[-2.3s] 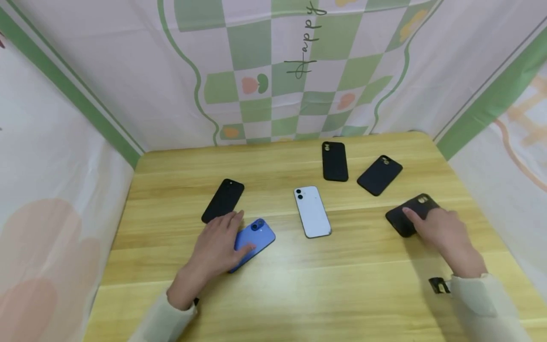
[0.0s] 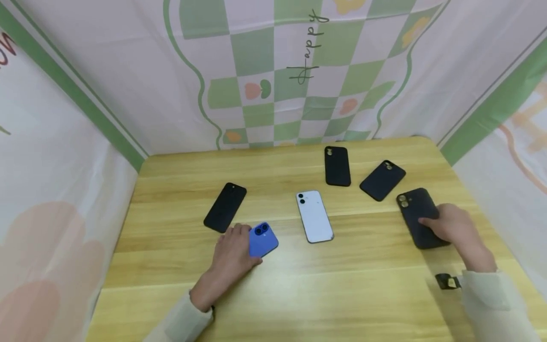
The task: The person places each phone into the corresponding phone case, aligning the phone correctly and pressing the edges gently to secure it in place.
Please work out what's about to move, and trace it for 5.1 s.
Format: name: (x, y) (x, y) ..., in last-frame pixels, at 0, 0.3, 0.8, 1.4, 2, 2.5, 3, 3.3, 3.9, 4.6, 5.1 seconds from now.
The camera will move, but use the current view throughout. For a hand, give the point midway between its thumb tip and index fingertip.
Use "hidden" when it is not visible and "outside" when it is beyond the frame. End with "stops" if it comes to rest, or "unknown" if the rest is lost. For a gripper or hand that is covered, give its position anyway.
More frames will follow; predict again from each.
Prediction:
blue phone: (256, 244) (258, 245) (257, 245) (254, 236) (256, 230) (266, 229) (272, 226) (270, 231) (275, 234) (276, 230) (276, 224)
black phone case with vertical camera holes: (422, 219) (425, 216) (421, 216) (405, 211) (371, 196) (334, 191) (302, 199) (289, 202) (277, 211) (274, 217) (275, 219)
left hand: (267, 246) (269, 248) (267, 244) (264, 227) (263, 207) (270, 207) (276, 205) (276, 200) (277, 197) (278, 199) (280, 202)
right hand: (441, 221) (441, 221) (438, 219) (418, 213) (385, 199) (354, 195) (322, 202) (307, 205) (288, 210) (285, 214) (295, 207)

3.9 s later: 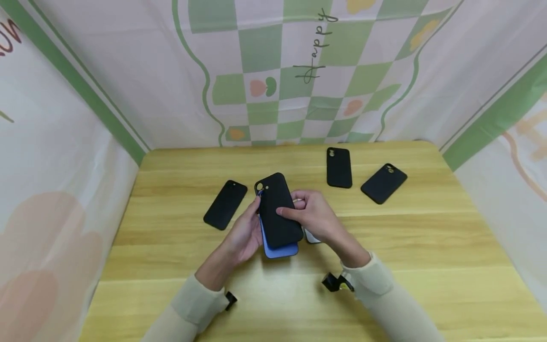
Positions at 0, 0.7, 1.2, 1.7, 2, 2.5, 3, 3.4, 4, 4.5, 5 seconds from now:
black phone case with vertical camera holes: (279, 210) (275, 216) (276, 218) (279, 224) stops
left hand: (279, 196) (280, 198) (281, 200) (286, 203) (289, 205) (291, 210) stops
right hand: (289, 209) (286, 213) (296, 206) (293, 187) (286, 190) (286, 195) (288, 196) (292, 198) stops

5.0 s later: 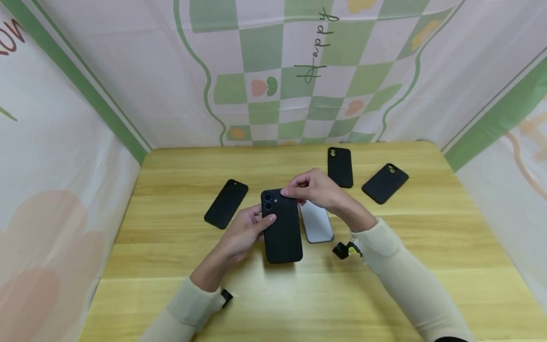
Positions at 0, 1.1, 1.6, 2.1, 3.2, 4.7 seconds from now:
blue phone: (281, 226) (275, 211) (270, 206) (272, 206) (276, 215) (273, 209)
black phone case with vertical camera holes: (281, 226) (275, 211) (270, 206) (272, 206) (276, 215) (273, 209)
left hand: (289, 210) (279, 198) (273, 193) (274, 194) (275, 198) (270, 198)
right hand: (295, 194) (294, 201) (295, 206) (297, 209) (302, 212) (312, 202)

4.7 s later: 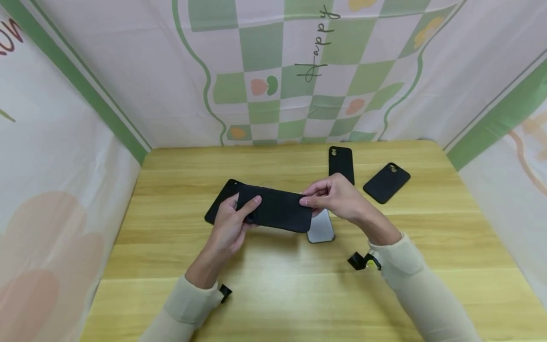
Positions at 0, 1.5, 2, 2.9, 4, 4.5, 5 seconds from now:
blue phone: (273, 209) (270, 203) (271, 204) (269, 202) (278, 222) (278, 221) (277, 214)
black phone case with vertical camera holes: (273, 209) (270, 203) (271, 204) (269, 202) (278, 222) (278, 221) (277, 214)
left hand: (270, 198) (265, 194) (265, 195) (265, 193) (283, 210) stops
right hand: (313, 202) (312, 199) (313, 201) (312, 204) (297, 214) stops

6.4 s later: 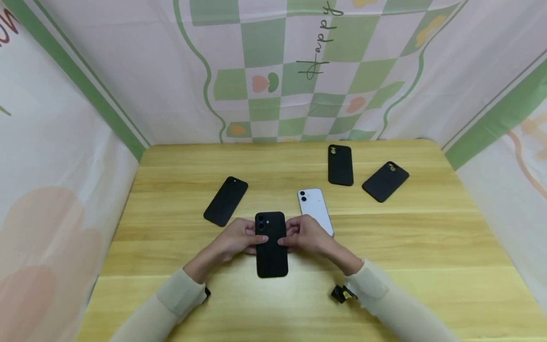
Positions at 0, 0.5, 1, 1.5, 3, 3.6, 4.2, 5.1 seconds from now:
left hand: (279, 237) (273, 240) (271, 240) (271, 239) (264, 218) (230, 193) (227, 199) (234, 206)
right hand: (291, 241) (292, 240) (292, 240) (291, 241) (309, 222) (384, 182) (419, 188) (400, 182)

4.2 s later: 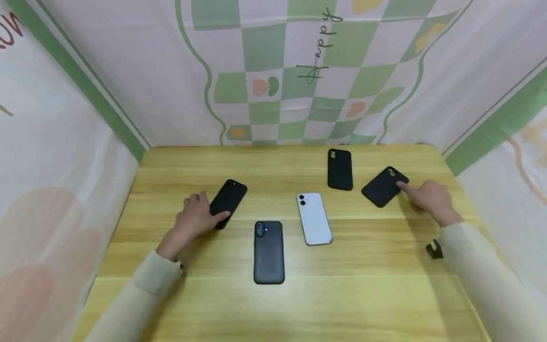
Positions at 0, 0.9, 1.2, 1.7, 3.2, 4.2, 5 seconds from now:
black phone: (227, 202) (229, 199) (229, 199) (229, 198) (224, 194) (241, 194) (260, 201)
black phone case with diagonal camera holes: (385, 186) (382, 187) (380, 188) (383, 191) (383, 189) (345, 187) (311, 187)
left hand: (226, 202) (233, 209) (236, 209) (235, 208) (231, 189) (252, 185) (266, 190)
right hand: (419, 194) (400, 188) (395, 190) (394, 191) (392, 188) (354, 186) (321, 182)

